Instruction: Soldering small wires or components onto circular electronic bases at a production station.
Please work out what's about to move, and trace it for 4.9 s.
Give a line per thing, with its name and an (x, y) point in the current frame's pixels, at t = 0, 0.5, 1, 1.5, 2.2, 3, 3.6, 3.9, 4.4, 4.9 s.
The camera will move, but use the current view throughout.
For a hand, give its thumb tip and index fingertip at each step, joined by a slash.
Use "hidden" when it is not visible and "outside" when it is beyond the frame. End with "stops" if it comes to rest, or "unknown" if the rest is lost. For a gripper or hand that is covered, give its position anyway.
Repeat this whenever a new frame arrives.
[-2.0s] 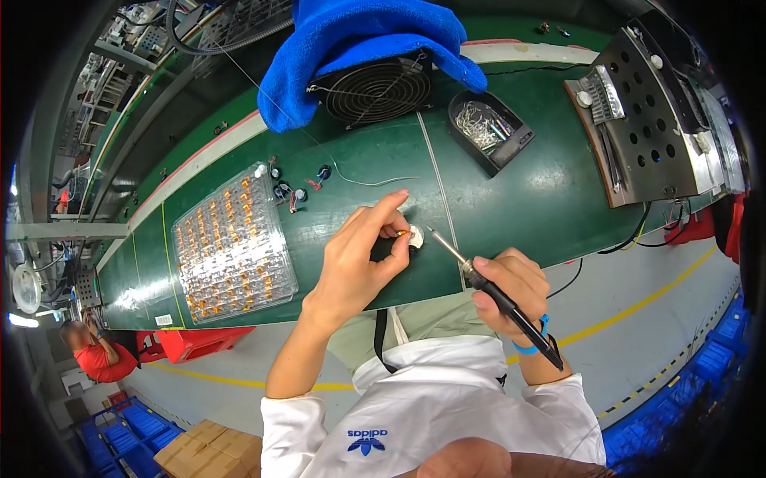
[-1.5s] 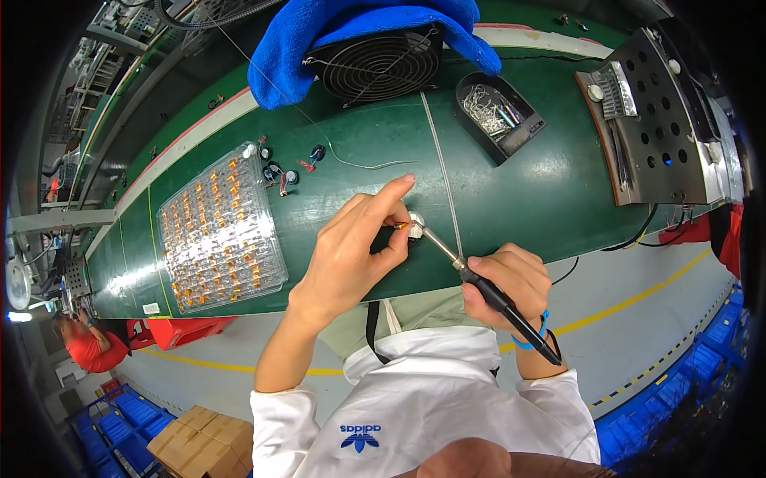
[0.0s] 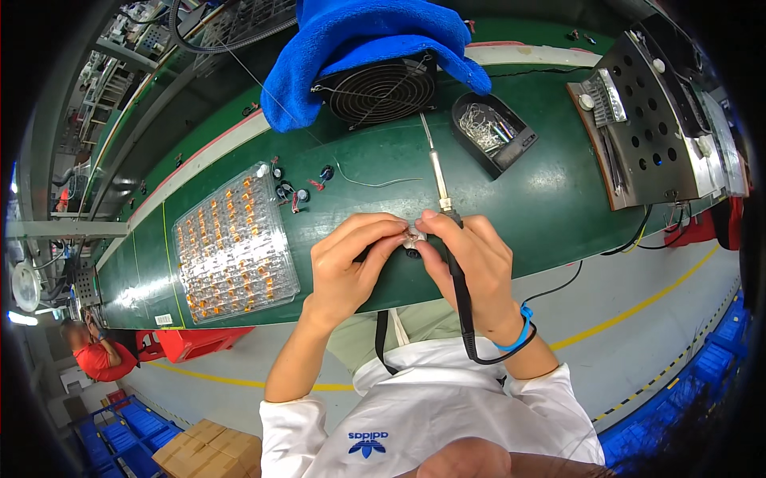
black-handled soldering iron: (452, 233) (450, 229) (451, 234) (458, 238) (448, 239) (445, 233) (479, 300) stops
round wired electronic assembly: hidden hidden hidden (222, 92) (281, 180) (305, 174) stops
left hand: (400, 241)/(399, 228) (408, 249)/(408, 235) (248, 115)/(243, 102) (228, 100)/(227, 89) (277, 181)/(277, 157) (401, 250)/(407, 239) stops
right hand: (430, 243)/(429, 212) (432, 236)/(426, 210) (422, 238)/(420, 222) (432, 243)/(433, 225) (423, 242)/(425, 222) (423, 247)/(422, 211) (454, 301)/(470, 270) (456, 293)/(465, 273) (456, 296)/(468, 276) (463, 294)/(474, 273)

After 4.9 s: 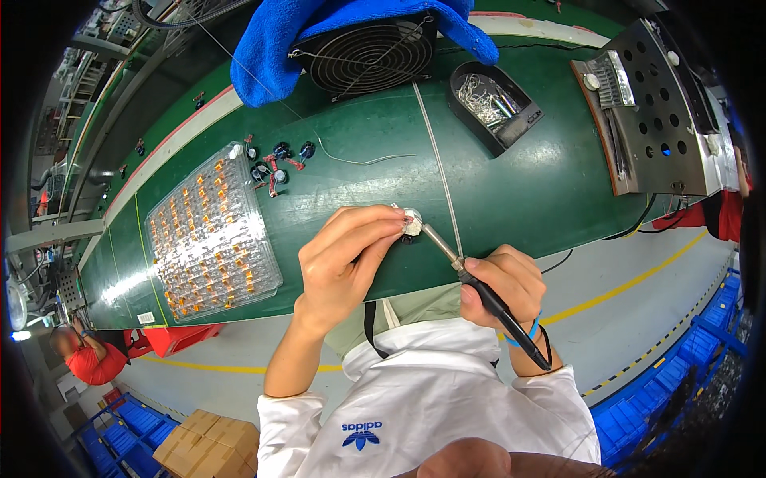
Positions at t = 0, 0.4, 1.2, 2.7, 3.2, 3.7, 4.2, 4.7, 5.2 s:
black-handled soldering iron: (479, 288) (513, 183) (553, 137) (454, 240) (476, 226) (471, 236) (489, 265) (479, 289) (470, 293)
black solder scrap tray: (493, 106) (493, 106) (516, 118) stops
small orange component: hidden hidden hidden hidden hidden hidden (296, 212) (395, 207) (399, 218)
left hand: (391, 232)/(394, 224) (388, 238)/(394, 229) (167, 128)/(166, 122) (387, 220)/(387, 183) (145, 269)/(140, 255) (155, 267)/(152, 249) (285, 224)/(288, 210) (386, 215)/(389, 201) (393, 224)/(396, 213)
right hand: (460, 283)/(471, 260) (510, 185)/(509, 151) (499, 157)/(540, 112) (437, 245)/(424, 248) (450, 232)/(442, 225) (445, 237)/(440, 230) (455, 290)/(474, 245) (459, 294)/(478, 266) (451, 293)/(467, 272)

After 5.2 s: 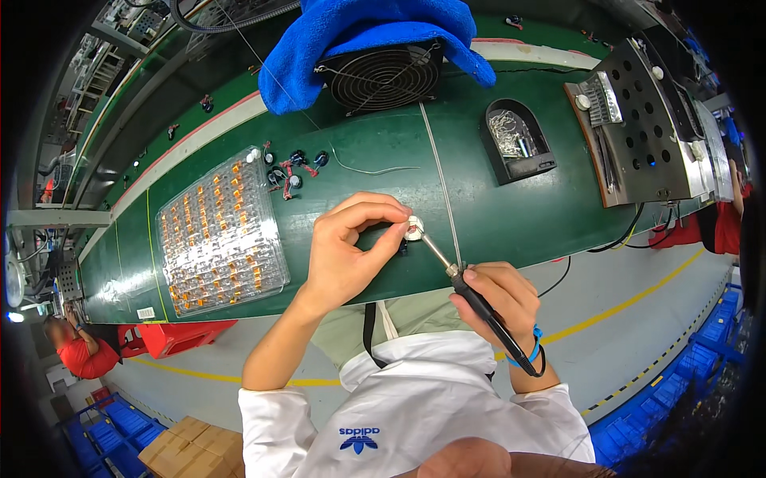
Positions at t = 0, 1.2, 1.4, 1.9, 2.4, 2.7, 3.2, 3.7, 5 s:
black-handled soldering iron: (470, 295) (474, 297) (474, 299) (473, 295) (537, 222) (495, 218) (488, 223) (495, 230) (467, 240)
round wired electronic assembly: (407, 238) (408, 235) (409, 237) (408, 234) (398, 242) (213, 135) hidden hidden hidden
round wired electronic assembly: hidden hidden hidden hidden (232, 81) (232, 81) (253, 75) (268, 96) (399, 231)
left hand: (401, 228)/(404, 217) (401, 231)/(402, 197) (401, 234)/(401, 198) (400, 231)/(401, 196) (378, 236)/(388, 226) (227, 127)/(225, 112) (261, 79)/(258, 71) (275, 111)/(273, 100) (393, 242)/(388, 223)
right hand: (453, 296)/(468, 274) (453, 298)/(471, 274) (452, 299)/(470, 276) (451, 297)/(469, 272) (527, 216)/(534, 187) (479, 228)/(491, 195) (471, 229)/(480, 199) (472, 229)/(487, 201) (444, 244)/(441, 238)

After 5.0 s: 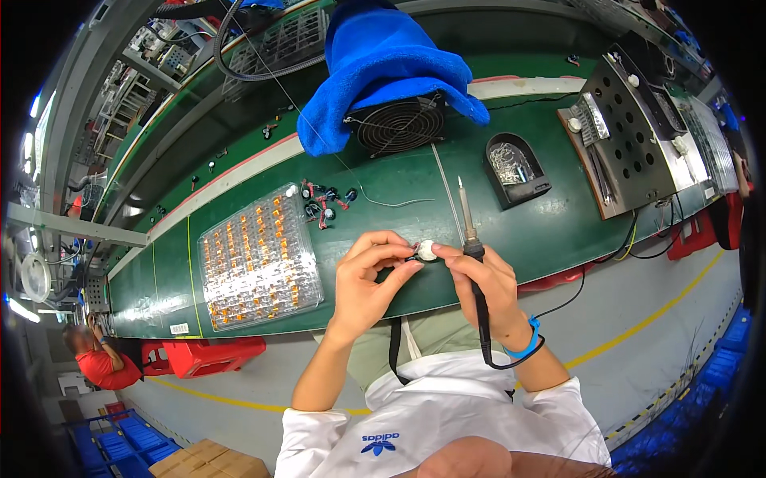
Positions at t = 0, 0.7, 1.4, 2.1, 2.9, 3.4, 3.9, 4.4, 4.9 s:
black-handled soldering iron: (475, 261) (467, 260) (475, 251) (471, 255) (506, 297) (498, 301) (498, 299) (525, 256) (513, 265)
round wired electronic assembly: (416, 255) (433, 259) (427, 258) (426, 258) (420, 257) (427, 259) stops
small orange component: hidden hidden hidden (213, 278) (411, 234) (422, 250) stops
left hand: (413, 267)/(409, 250) (432, 273)/(434, 258) (195, 272)/(194, 259) (210, 285)/(206, 273) (403, 241)/(407, 229) (414, 255)/(418, 244) (417, 257)/(421, 244) (423, 254)/(420, 236) (420, 260)/(418, 235)
right hand: (456, 266)/(453, 260) (450, 268)/(441, 259) (455, 263)/(449, 254) (454, 263)/(446, 252) (485, 309)/(495, 265) (480, 302)/(484, 277) (478, 302)/(488, 275) (513, 267)/(509, 238) (497, 280)/(496, 249)

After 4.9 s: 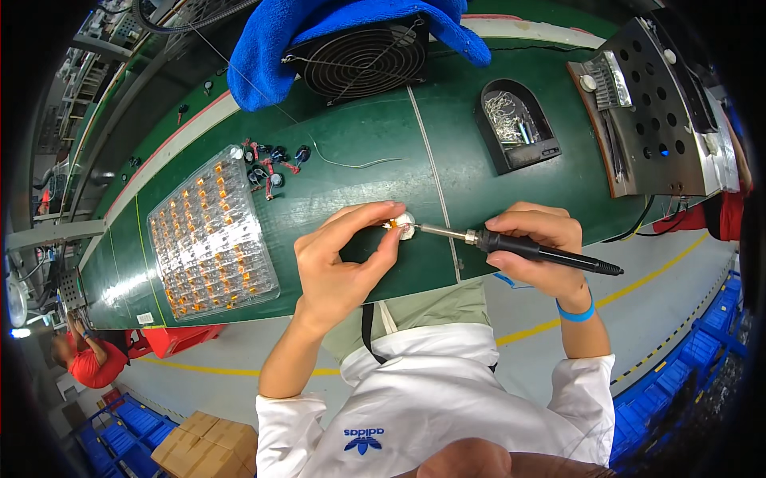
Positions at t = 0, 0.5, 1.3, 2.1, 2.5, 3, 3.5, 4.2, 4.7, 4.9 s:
black-handled soldering iron: (509, 244) (508, 246) (530, 235) (485, 223) (495, 225) (500, 241) (443, 248) (472, 230) (485, 261) (490, 284)
round wired electronic assembly: hidden hidden hidden hidden (215, 102) (398, 238) stops
small orange component: hidden hidden hidden hidden hidden hidden hidden (170, 270) (272, 241) (365, 211)
left hand: (393, 232)/(389, 202) (394, 231)/(393, 202) (389, 228)/(391, 202) (190, 111)/(182, 103) (208, 103)/(207, 100) (388, 229)/(391, 222) (379, 233)/(383, 218) (168, 277)/(161, 263) (261, 250)/(263, 237) (351, 224)/(361, 207)
right hand: (487, 261)/(488, 223) (486, 265)/(485, 226) (508, 252)/(515, 208) (463, 230)/(476, 195) (467, 227)/(484, 192) (459, 253)/(472, 218) (425, 254)/(409, 243) (447, 237)/(442, 225) (453, 264)/(458, 252) (455, 308)/(476, 265)

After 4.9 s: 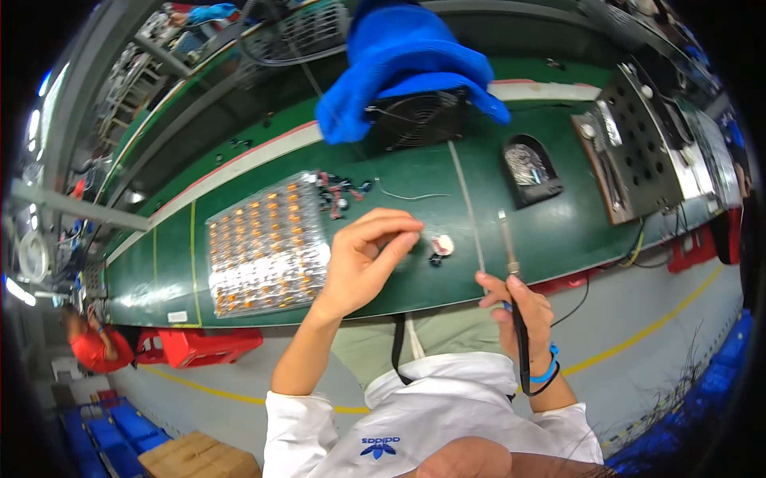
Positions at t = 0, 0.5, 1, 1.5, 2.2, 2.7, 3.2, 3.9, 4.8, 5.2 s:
black-handled soldering iron: (516, 290) (503, 317) (491, 318) (496, 318) (494, 320) (521, 300) (535, 243) (514, 238) (479, 268) (490, 257)
round wired electronic assembly: (438, 252) (438, 252) (447, 251) (447, 252) (449, 250) (450, 249) (358, 206) hidden hidden hidden
round wired electronic assembly: hidden hidden hidden hidden hidden hidden hidden (289, 123) (438, 255) (451, 255)
small orange component: (420, 232) (441, 240) (440, 243) (440, 243) (442, 243) (444, 243) hidden hidden hidden hidden
left hand: (408, 242)/(417, 229) (438, 250)/(441, 222) stops
right hand: (487, 314)/(504, 273) (481, 322)/(498, 294) (474, 318)/(489, 297) (478, 321)/(493, 298) (477, 319)/(491, 299) (497, 305)/(520, 277) (518, 249)/(533, 216) (496, 248)/(511, 213) (463, 276)/(459, 264) (472, 269)/(464, 253)

